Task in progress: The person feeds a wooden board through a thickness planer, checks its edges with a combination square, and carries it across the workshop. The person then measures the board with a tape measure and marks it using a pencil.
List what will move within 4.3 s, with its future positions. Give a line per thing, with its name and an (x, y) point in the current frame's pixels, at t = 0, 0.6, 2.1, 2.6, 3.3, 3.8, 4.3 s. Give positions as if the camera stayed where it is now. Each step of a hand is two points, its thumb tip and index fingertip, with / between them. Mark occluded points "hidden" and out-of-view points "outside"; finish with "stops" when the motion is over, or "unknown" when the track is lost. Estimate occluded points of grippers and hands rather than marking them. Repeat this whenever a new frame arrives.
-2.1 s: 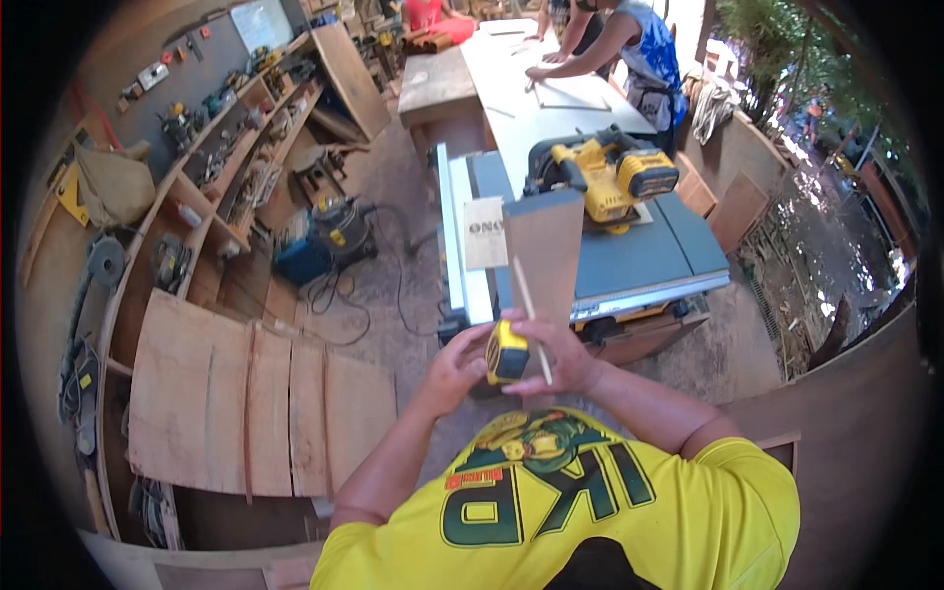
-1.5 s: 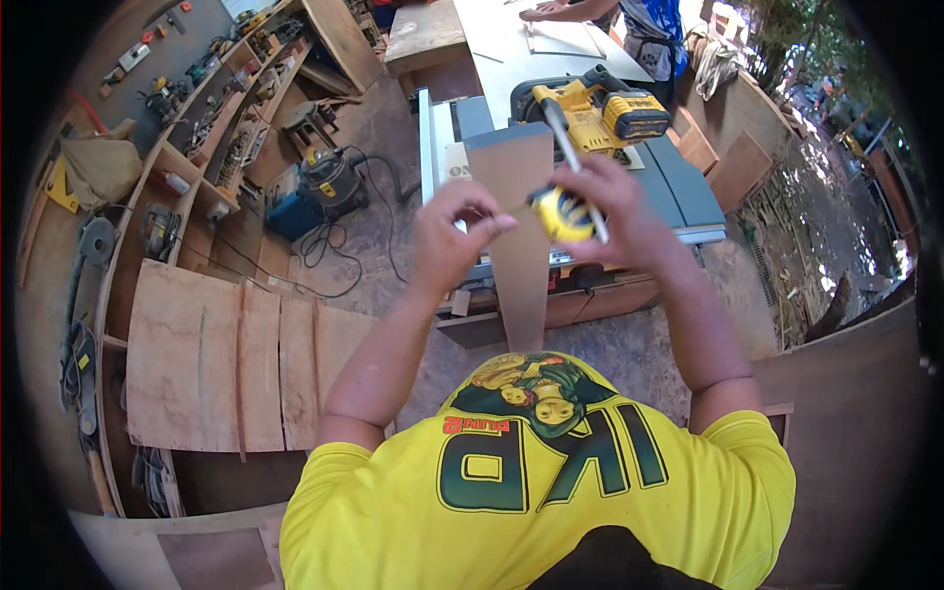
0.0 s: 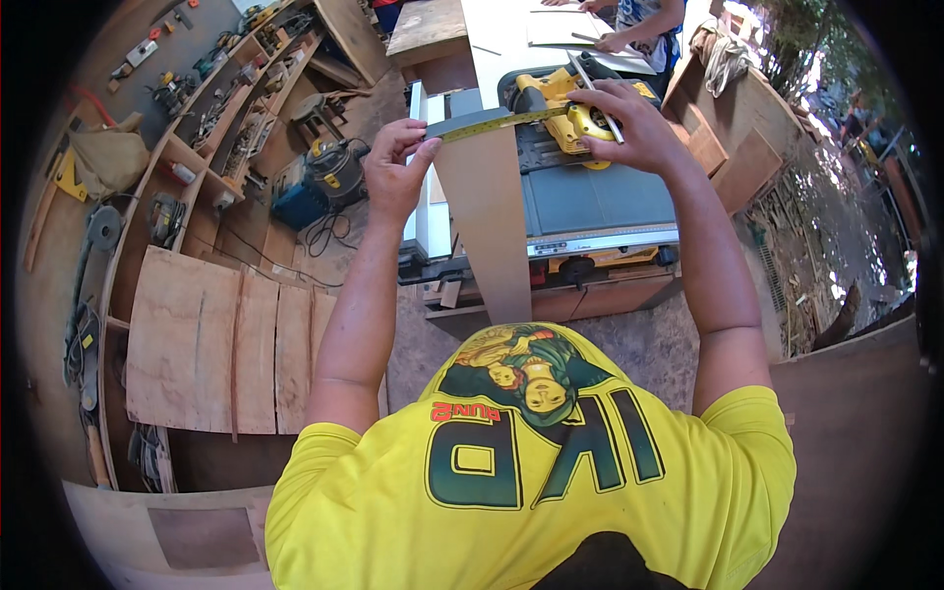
right hand: (590, 138)/(577, 94) (590, 145)/(561, 108) stops

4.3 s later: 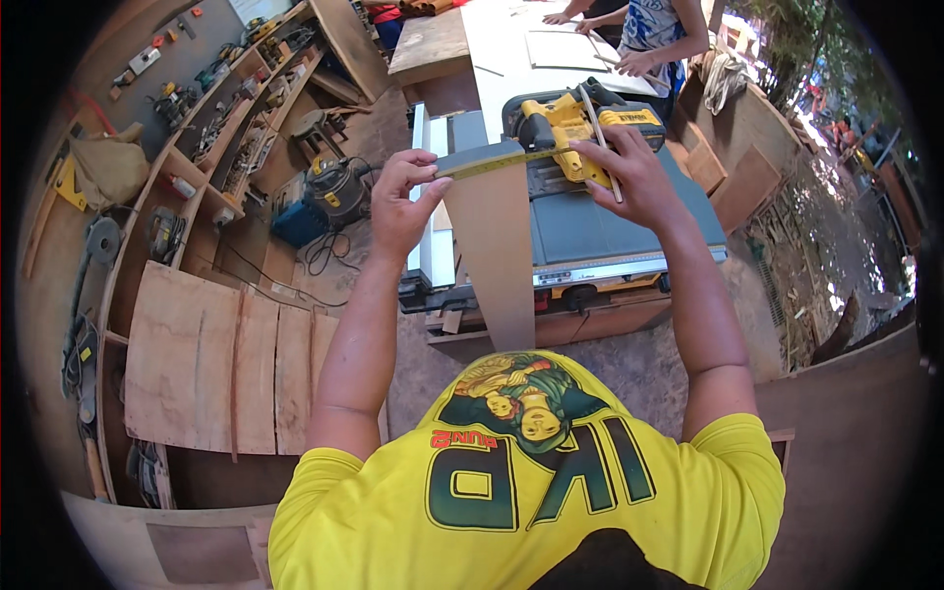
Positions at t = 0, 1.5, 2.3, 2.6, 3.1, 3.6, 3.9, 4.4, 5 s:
long wooden board with blue-gray end: (497, 248) (493, 253) (496, 252) (498, 253) (502, 248) (499, 258) (493, 253) (479, 263) (467, 275)
yellow and black tape measure: (593, 162) (598, 186) (588, 264) (609, 331) (650, 412) (615, 390) (615, 384) (587, 391) (577, 396)
pale wooden pencil: (600, 145) (603, 163) (600, 242) (619, 314) hidden hidden hidden hidden hidden
left hand: (447, 185)/(432, 176) (449, 187)/(437, 172) (481, 215)/(440, 169) (470, 207)/(428, 171) (460, 197)/(420, 173) (462, 203)/(422, 179) (476, 207)/(439, 173) (493, 215)/(471, 172) (481, 228)/(466, 179)
right hand: (597, 185)/(577, 144) (599, 205)/(582, 164) (583, 278)/(583, 240) (602, 339)/(606, 308) (637, 415)/(644, 401) (608, 397)/(613, 388) (606, 391)/(613, 384) (578, 398)/(589, 387) (564, 405)/(575, 395)

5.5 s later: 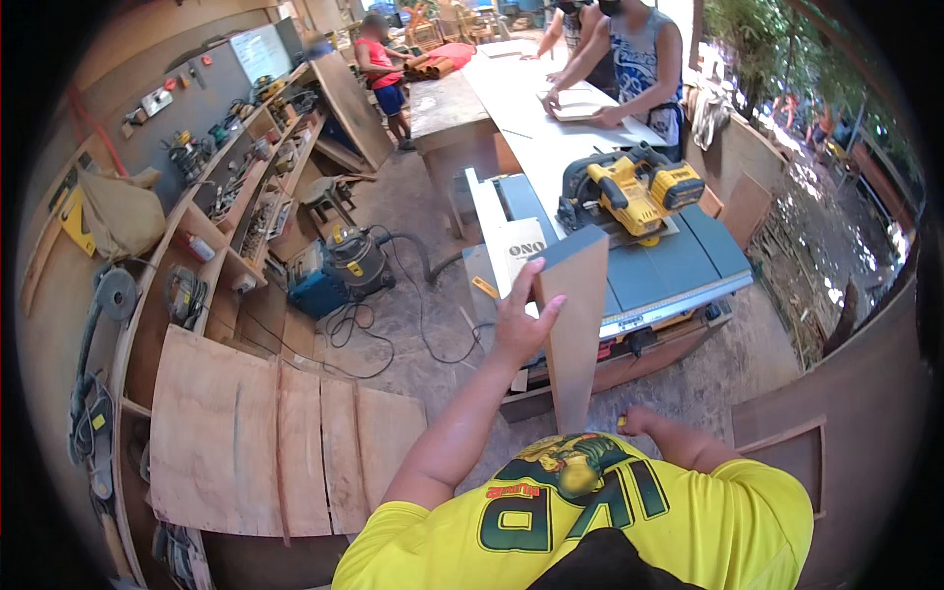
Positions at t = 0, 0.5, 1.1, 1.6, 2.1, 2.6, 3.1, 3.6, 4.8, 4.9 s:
long wooden board with blue-gray end: (575, 332) (544, 347) (525, 377) (528, 395) (543, 392) (586, 341) (587, 320) stops
yellow and black tape measure: (624, 422) (608, 424) (623, 417) (633, 411) (666, 407) (678, 412) (688, 423) (686, 419) (670, 410) (672, 411)
left hand: (562, 301)/(538, 263) (518, 336)/(479, 301) (491, 385)/(438, 369) (488, 418)/(429, 413) (514, 413)/(462, 404) (568, 321)/(532, 294) (569, 274)/(535, 249) (569, 277)/(535, 252) stops
right hand: (618, 433)/(622, 420) (605, 436)/(606, 421) (622, 428)/(626, 418) (633, 424)/(631, 410) (661, 418)/(663, 408) (673, 422)/(674, 413) (684, 429)/(686, 422) (681, 427)/(683, 420) (667, 419)/(669, 407) (667, 420)/(668, 410)

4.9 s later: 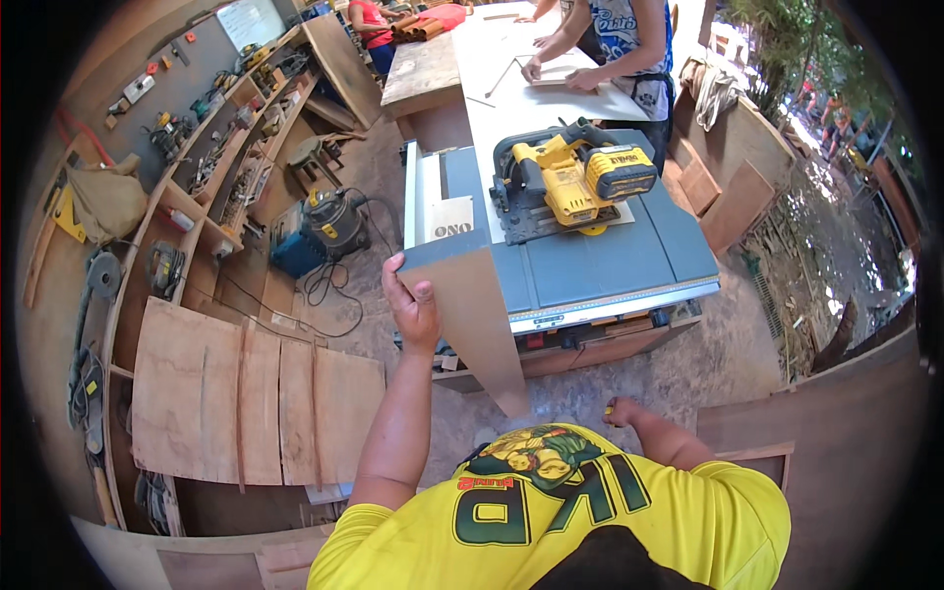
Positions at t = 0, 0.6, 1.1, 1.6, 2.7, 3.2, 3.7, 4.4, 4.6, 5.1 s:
long wooden board with blue-gray end: (472, 322) (474, 317) (489, 309) (496, 312) (475, 329) (470, 331) (480, 308) (473, 308) (488, 275) (477, 314)
yellow and black tape measure: (611, 412) (619, 411) (622, 400) (601, 370) (411, 212) (403, 212) (409, 211) (400, 210) (410, 213) (403, 210)
left hand: (424, 290)/(399, 255) (439, 286)/(403, 253) (472, 317)/(447, 295) (441, 302)/(417, 270) (438, 304)/(429, 265) (425, 294)/(412, 269) (163, 507)/(221, 538) (144, 522)/(189, 546) (147, 524)/(202, 548) (208, 546)/(241, 549)
right hand: (602, 420)/(609, 409) (610, 420)/(616, 409) (613, 412)/(618, 400) (597, 373)/(601, 350) (397, 228)/(413, 188) (390, 229)/(404, 190) stops

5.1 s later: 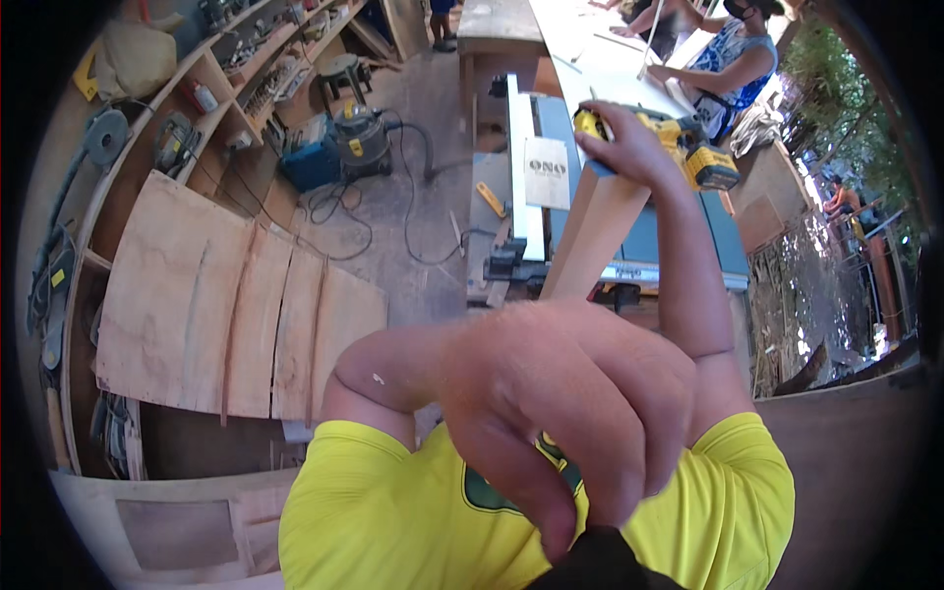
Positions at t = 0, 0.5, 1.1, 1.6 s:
long wooden board with blue-gray end: (590, 248) (578, 258) (579, 267) (576, 269)
left hand: (561, 554)/(597, 516) (423, 389)/(422, 376) (427, 395)/(423, 398) (433, 373)/(428, 371)

